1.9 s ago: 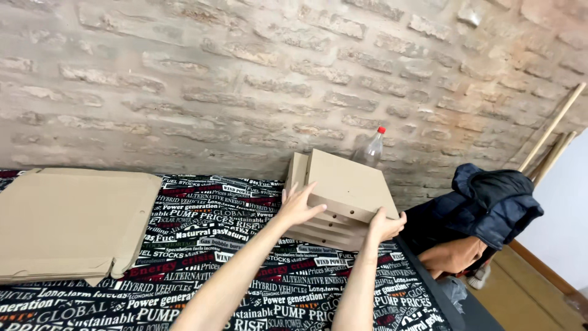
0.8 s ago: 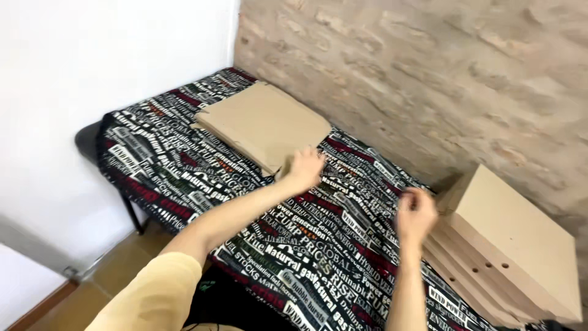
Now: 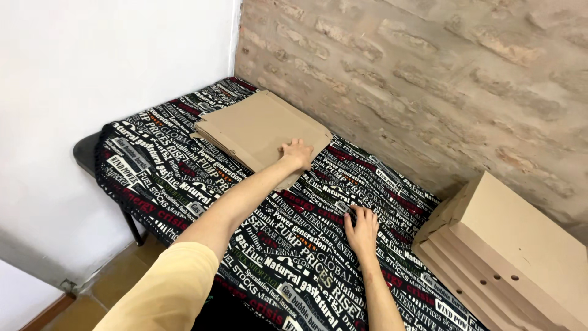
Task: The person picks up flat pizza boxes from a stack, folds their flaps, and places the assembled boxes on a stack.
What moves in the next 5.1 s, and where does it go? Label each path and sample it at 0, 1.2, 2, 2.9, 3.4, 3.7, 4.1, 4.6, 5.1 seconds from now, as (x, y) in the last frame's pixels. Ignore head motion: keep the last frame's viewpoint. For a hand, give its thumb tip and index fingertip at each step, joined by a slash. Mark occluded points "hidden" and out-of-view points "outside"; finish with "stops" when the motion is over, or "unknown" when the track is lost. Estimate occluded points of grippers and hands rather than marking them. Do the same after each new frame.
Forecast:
cardboard pizza box base: (264, 131) (285, 131) (381, 143) (357, 188) (360, 189) (352, 185) (360, 184) (379, 164) (363, 177)
left hand: (308, 168)/(311, 151) (333, 140)/(332, 140) (407, 122)/(438, 89) (433, 180)/(436, 184) (432, 180)/(433, 185) (429, 181)/(434, 184) (420, 174)/(427, 177) (324, 124)/(333, 114) (369, 152)/(392, 152)
right hand: (346, 214)/(350, 207) (350, 210)/(362, 192) (419, 198)/(414, 207) (470, 210)/(468, 195) (479, 212)/(469, 198) (439, 204)/(445, 185) (452, 206)/(451, 192) (480, 216)/(480, 208) (449, 209)/(455, 190)

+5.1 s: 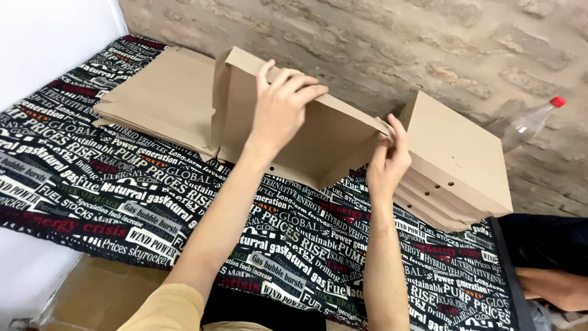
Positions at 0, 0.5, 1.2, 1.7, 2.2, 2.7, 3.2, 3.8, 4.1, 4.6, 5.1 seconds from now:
cardboard pizza box base: (299, 127) (292, 131) (287, 130) (312, 125) (320, 141) (302, 139) (300, 140) (288, 142) (303, 136) (295, 143) (327, 135)
left hand: (300, 96)/(324, 91) (360, 121)/(368, 128) (365, 127)/(372, 132) (260, 73)/(267, 64) (354, 103)/(366, 98) (369, 121)/(378, 123) (367, 118)/(374, 125) (344, 104)/(358, 102) (283, 93)/(287, 79) (220, 135)/(215, 124) (238, 143)/(228, 129)
right hand: (386, 137)/(390, 117) (392, 140)/(382, 126) (371, 141)/(376, 112) (415, 134)/(408, 131) (400, 141)/(394, 138) (401, 137)/(390, 128) (405, 141)/(394, 125) (370, 148)/(399, 114) (363, 146)/(384, 121) (284, 183)/(286, 176) (315, 171)/(312, 154)

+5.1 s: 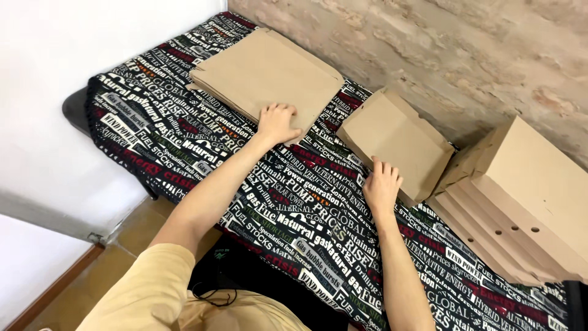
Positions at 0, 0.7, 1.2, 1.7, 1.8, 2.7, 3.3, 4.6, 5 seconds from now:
cardboard pizza box lid: (268, 81) (268, 87) (274, 88) (274, 73) (280, 63) (469, 164) (402, 146) (438, 142) (437, 152)
left hand: (302, 131)/(296, 115) (291, 134)/(299, 122) (296, 138)/(296, 127) (293, 95)/(296, 92) (290, 63)/(299, 57) (351, 48)/(362, 34) (444, 153)/(454, 154) (337, 53)/(356, 34) (341, 90)/(361, 71)
right hand: (372, 177)/(373, 159) (363, 178)/(364, 161) (361, 180)/(361, 163) (360, 178)/(360, 161) (360, 177)/(361, 160) (487, 168)/(492, 156) (463, 174)/(461, 152) (489, 180)/(505, 168) (449, 174)/(469, 147)

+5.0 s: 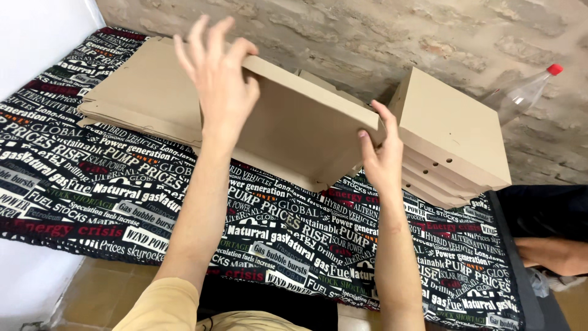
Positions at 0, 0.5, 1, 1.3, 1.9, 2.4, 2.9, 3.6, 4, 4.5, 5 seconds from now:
cardboard pizza box lid: (292, 122) (307, 91) (297, 120) (294, 125) (283, 121) (274, 121) (295, 120) (327, 116) (328, 113) stops
left hand: (242, 82)/(253, 57) (237, 61)/(247, 47) (246, 64)/(247, 27) (332, 105)/(347, 109) (347, 119)/(353, 118) (336, 119)/(350, 113) (225, 61)/(237, 45) (275, 86)/(289, 67) (278, 111)/(294, 93) (280, 108)/(287, 103) (283, 120)/(288, 112)
right hand: (364, 133)/(372, 104) (383, 141)/(385, 116) (380, 123)/(381, 115) (374, 135)/(376, 119) (361, 141)/(362, 111) (350, 151)/(369, 102) (364, 139)/(376, 113) (390, 133)/(392, 121) (367, 148)/(368, 134) (367, 155)/(365, 144) (360, 159)/(357, 151)

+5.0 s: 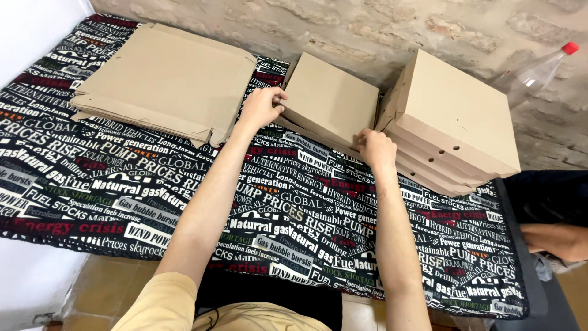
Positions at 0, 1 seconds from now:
right hand: (362, 148)/(359, 140) (336, 154)/(343, 133)

